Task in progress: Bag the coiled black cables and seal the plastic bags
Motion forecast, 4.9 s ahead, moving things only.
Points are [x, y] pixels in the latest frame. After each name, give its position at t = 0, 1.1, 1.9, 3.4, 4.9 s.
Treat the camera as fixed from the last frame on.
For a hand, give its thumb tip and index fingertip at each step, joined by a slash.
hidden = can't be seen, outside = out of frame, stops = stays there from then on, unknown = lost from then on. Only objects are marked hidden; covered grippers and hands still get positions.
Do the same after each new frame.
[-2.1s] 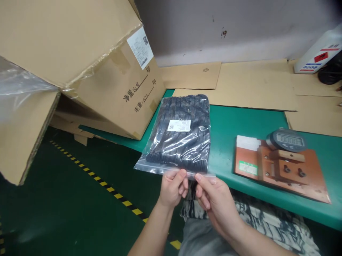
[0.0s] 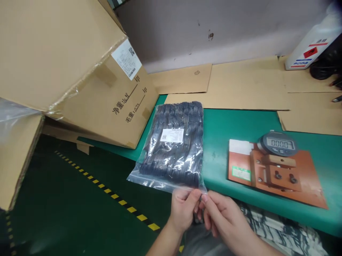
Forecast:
clear zip bag of black cables: [173, 144] [176, 147] [174, 147] [175, 147] [173, 154]
left hand: [199, 189]/[194, 212] [158, 176]/[164, 193] [133, 172]/[139, 186] [182, 188]/[180, 201] [141, 179]/[149, 182]
right hand: [202, 194]/[200, 215] [202, 199]/[199, 207] [189, 192]/[195, 216] [190, 191]/[188, 213] [205, 183]/[200, 194]

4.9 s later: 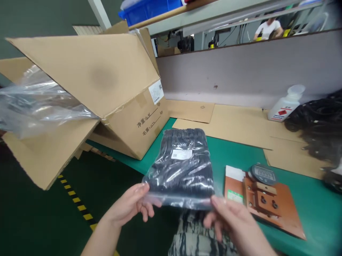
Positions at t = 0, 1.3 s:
clear zip bag of black cables: [183, 165] [200, 109]
left hand: [152, 182]/[156, 188] [223, 127]/[217, 136]
right hand: [209, 190]/[202, 204] [223, 95]/[225, 96]

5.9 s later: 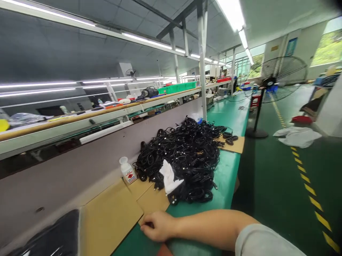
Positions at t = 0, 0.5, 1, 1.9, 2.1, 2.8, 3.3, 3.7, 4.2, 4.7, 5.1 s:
right hand: [141, 232]/[142, 233] [143, 238]/[147, 249] [150, 242]/[151, 251] [149, 237]/[150, 246] [149, 239]/[151, 246] [148, 247]/[153, 248] [145, 245]/[148, 251] [145, 247]/[148, 255] [143, 244]/outside [147, 239]/[149, 253] [153, 242]/[155, 245]

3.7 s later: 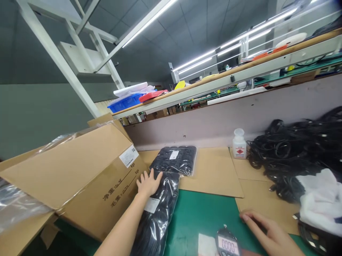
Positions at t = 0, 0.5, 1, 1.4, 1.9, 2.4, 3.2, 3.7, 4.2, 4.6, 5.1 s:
left hand: [163, 175]/[154, 171] [161, 175]/[152, 171] [178, 174]/[169, 169] [169, 189]/[160, 181] [159, 201]/[150, 194] [159, 206]/[153, 194] [165, 202]/[156, 192] [166, 204]/[157, 194] stops
right hand: [241, 217]/[239, 223] [240, 212]/[238, 223] [246, 215]/[241, 223] [251, 224]/[248, 225] [243, 226]/[245, 225] [233, 226]/[239, 229] [246, 213]/[248, 219] [253, 227]/[254, 228] [254, 230]/[256, 229] [254, 233]/[257, 230] [254, 230]/[257, 228]

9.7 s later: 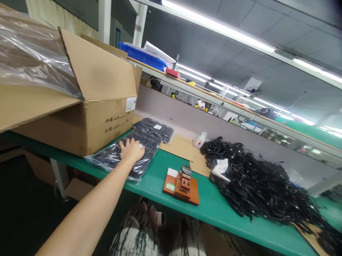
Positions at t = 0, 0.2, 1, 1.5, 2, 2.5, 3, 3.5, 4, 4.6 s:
clear zip bag of black cables: [127, 154] [127, 154] [132, 156] [136, 154] [138, 153] [141, 152] [142, 152] [142, 152] stops
left hand: [146, 146]/[141, 142] [146, 147]/[142, 143] [95, 167]/[97, 168] [98, 167]/[98, 168] [102, 166]/[102, 169] [110, 168]/[111, 171] [113, 164]/[116, 168] [114, 165]/[116, 169] [116, 167]/[116, 173] [128, 167]/[125, 173]

